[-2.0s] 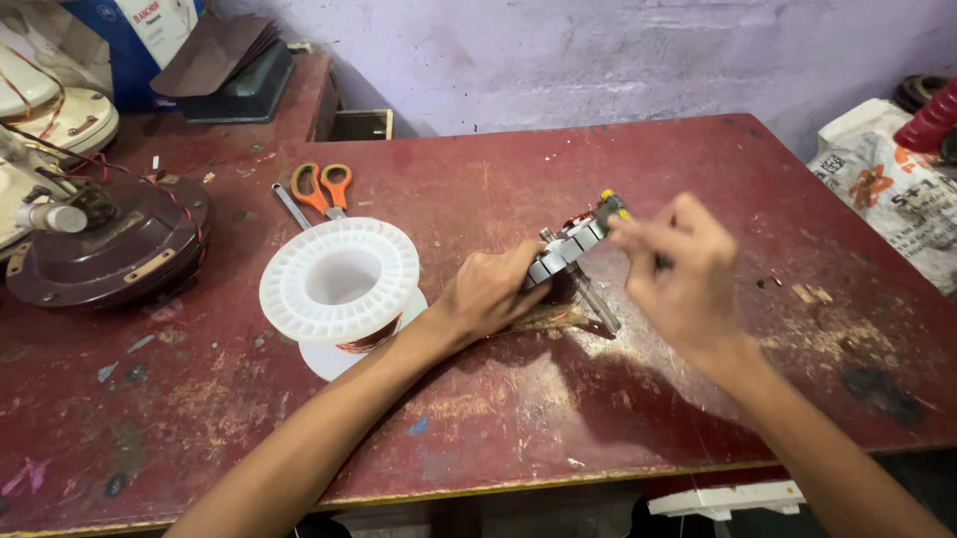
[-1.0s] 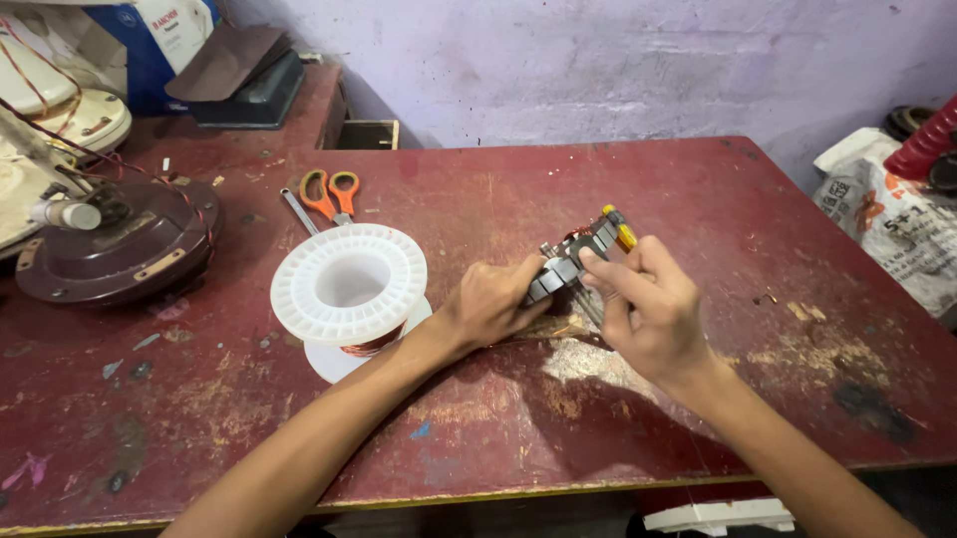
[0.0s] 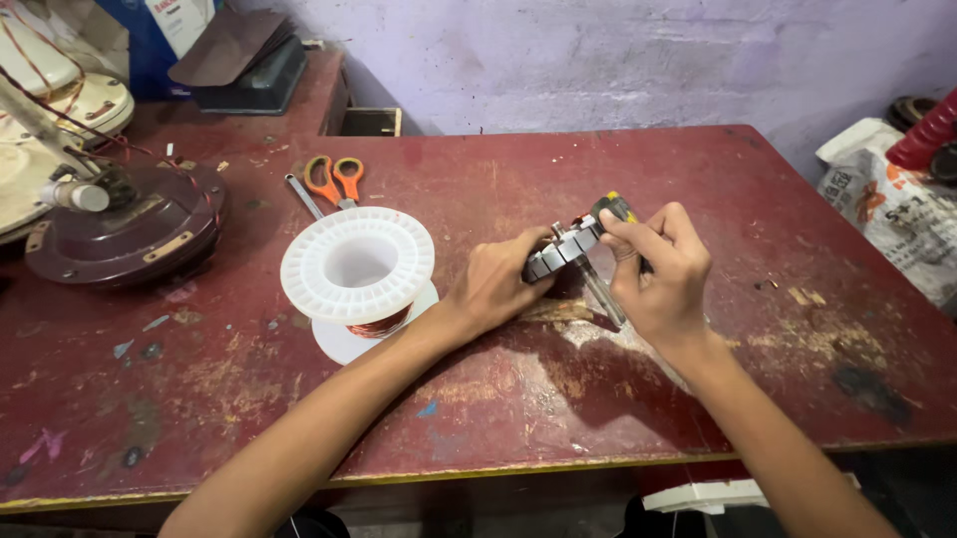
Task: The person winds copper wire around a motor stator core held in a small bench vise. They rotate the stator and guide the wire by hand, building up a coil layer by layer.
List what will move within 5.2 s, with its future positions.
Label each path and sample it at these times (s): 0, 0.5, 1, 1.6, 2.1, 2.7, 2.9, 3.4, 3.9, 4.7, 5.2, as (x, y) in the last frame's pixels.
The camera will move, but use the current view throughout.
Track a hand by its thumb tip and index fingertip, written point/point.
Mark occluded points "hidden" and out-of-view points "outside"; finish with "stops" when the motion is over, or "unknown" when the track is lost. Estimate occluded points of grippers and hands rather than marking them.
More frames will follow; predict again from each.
metal motor stator with shaft: (567, 248) (566, 250) (577, 238) (577, 234) (579, 240) (581, 241) (585, 240) (582, 237) stops
folded dark sandpaper strip: (612, 214) (617, 214) (613, 208) (595, 220) (583, 223) (590, 218) (603, 237) (664, 207) (577, 248) (582, 246) (575, 224)
left hand: (545, 274)/(545, 230) (547, 281)/(543, 241) (563, 266)/(552, 240) stops
right hand: (603, 235)/(606, 217) (617, 225)/(618, 208) (607, 228)/(605, 214) (613, 241)/(594, 223) (604, 252)/(583, 234) (608, 248)/(588, 231) (611, 247)/(594, 224) (665, 230)/(666, 212) (590, 265)/(567, 239) (596, 273)/(570, 239) (599, 263)/(572, 237)

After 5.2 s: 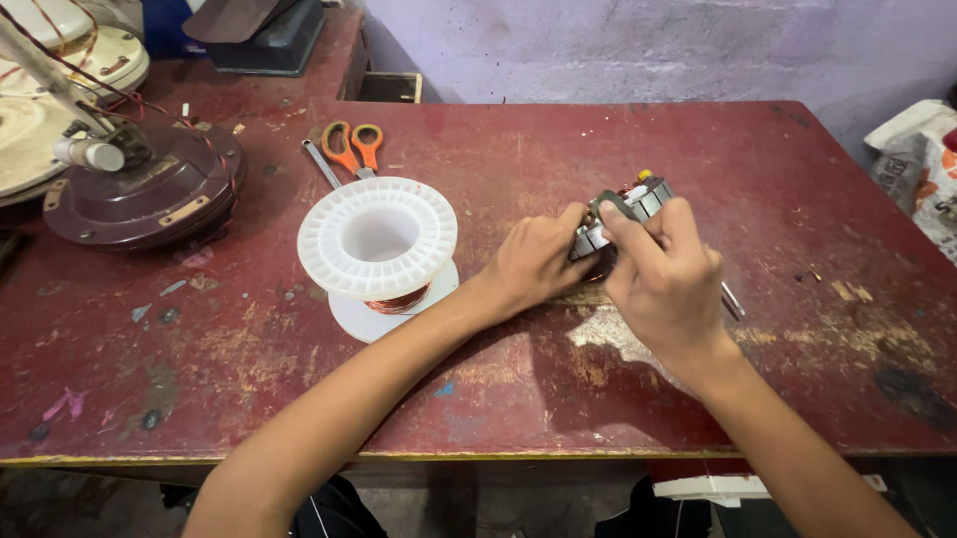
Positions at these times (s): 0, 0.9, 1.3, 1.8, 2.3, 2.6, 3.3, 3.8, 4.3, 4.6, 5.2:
folded dark sandpaper strip: (613, 205) (643, 242) (618, 211) (665, 185) (643, 209) (656, 204) (664, 199) (664, 184) (593, 245) (592, 234) (677, 185)
right hand: (636, 248)/(610, 219) (647, 259)/(628, 245) (629, 229)/(614, 222) (657, 214)/(649, 207) (645, 216)/(639, 207) (655, 205)/(659, 192) (666, 198)/(662, 209) (662, 204)/(659, 205) (614, 250)/(595, 240) (627, 250)/(599, 235) (676, 203)/(678, 182)

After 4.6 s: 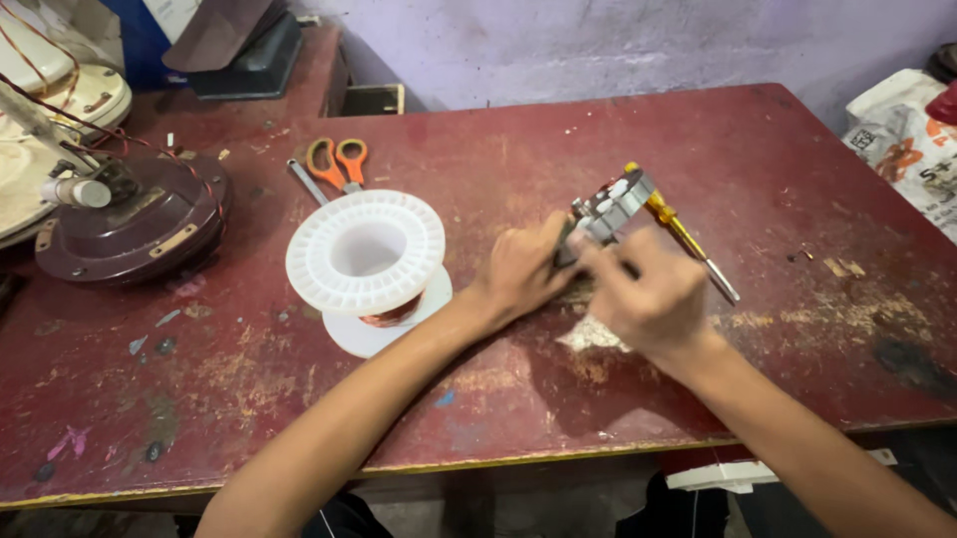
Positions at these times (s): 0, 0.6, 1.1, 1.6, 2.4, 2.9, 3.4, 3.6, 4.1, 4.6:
metal motor stator with shaft: (609, 214) (603, 225) (590, 230) stops
folded dark sandpaper strip: (573, 239) (653, 185) (635, 187) (637, 192) (643, 188) (643, 187) (628, 212) (633, 201) (621, 218) (613, 206)
left hand: (586, 260)/(566, 228) (574, 266)/(566, 235) (577, 262)/(568, 225) (577, 264)/(554, 253) (592, 274)/(558, 283) (587, 251)/(583, 194) (582, 253)/(586, 223) stops
right hand: (608, 252)/(579, 239) (654, 203)/(654, 183) (642, 204)/(640, 183) (637, 211)/(638, 190) (641, 206)/(642, 187) (638, 209)/(637, 191) (648, 233)/(619, 208) (636, 228)/(618, 207) (626, 239)/(601, 211) (616, 233)/(599, 215)

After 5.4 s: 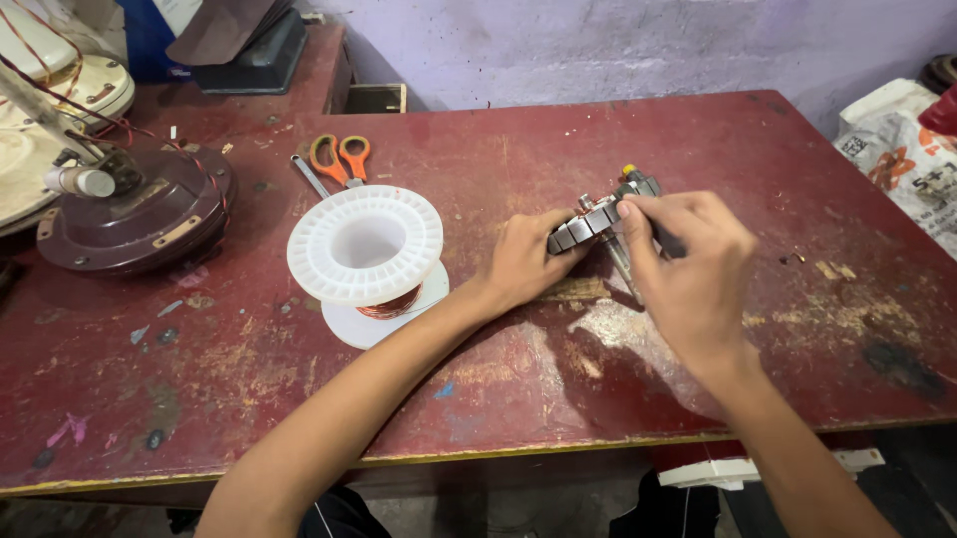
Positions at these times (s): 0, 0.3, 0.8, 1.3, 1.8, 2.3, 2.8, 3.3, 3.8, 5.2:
folded dark sandpaper strip: (658, 230) (671, 233) (653, 236) (652, 251) (652, 244) (651, 250) (656, 265) (636, 242) (657, 265) (658, 268)
right hand: (623, 210)/(631, 193) (631, 217)/(639, 193) (624, 215)/(627, 194) (622, 219)/(624, 195) (623, 223)/(627, 200) (625, 224)/(629, 202) (622, 229)/(621, 204) (608, 228)/(612, 207) (626, 221)/(631, 197) (625, 231)/(627, 208)

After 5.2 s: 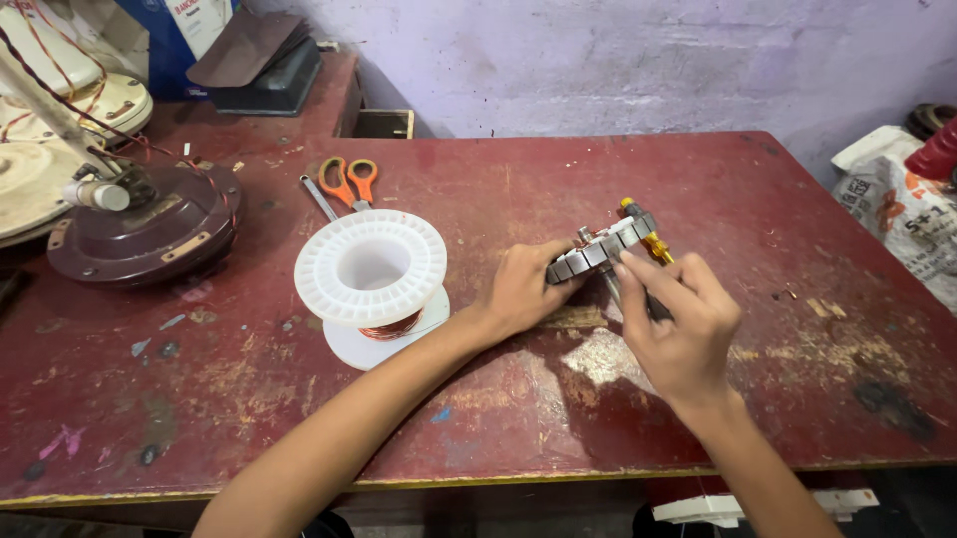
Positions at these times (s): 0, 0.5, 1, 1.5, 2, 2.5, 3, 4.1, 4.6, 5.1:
folded dark sandpaper strip: (653, 300) (650, 289) (672, 272) (672, 291) (667, 277) (672, 281) (672, 279) (674, 294) (666, 276) (666, 291)
left hand: (577, 275)/(583, 246) (575, 274)/(584, 246) (577, 276)/(582, 249) (576, 278)/(582, 244) (575, 282)/(585, 247) (573, 283)/(582, 246) (575, 280)/(584, 248) (578, 279)/(583, 245) (576, 281)/(582, 250) (610, 273)/(609, 198)
right hand: (622, 264)/(625, 242) (621, 258)/(627, 241) (638, 244)/(647, 225) (639, 248)/(644, 229) (636, 250)/(643, 232) (645, 248)/(649, 224) (642, 249)/(650, 228) (640, 254)/(649, 236) (639, 242)/(648, 226) (638, 262)/(647, 240)

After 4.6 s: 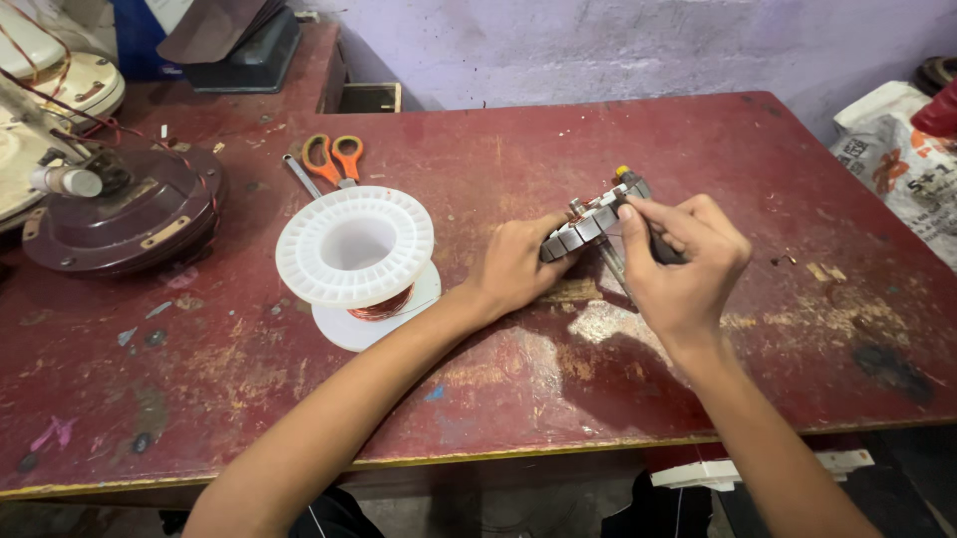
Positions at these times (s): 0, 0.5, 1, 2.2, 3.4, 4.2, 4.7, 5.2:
metal motor stator with shaft: (591, 224) (602, 213) (616, 207) (608, 209) (613, 209) (616, 206) (608, 209) (608, 211)
left hand: (570, 254)/(576, 222) (604, 245)/(602, 166) (615, 231)/(631, 173) (620, 230)/(631, 178) (610, 230)/(626, 171) (610, 237)/(625, 173) (606, 235)/(622, 177) (602, 239)/(619, 176)
right hand: (632, 211)/(642, 194) (632, 232)/(641, 209) (621, 220)/(628, 199) (621, 219)/(628, 202) (637, 215)/(647, 195) (629, 216)/(634, 196) (626, 214)/(634, 196) (644, 217)/(657, 188)

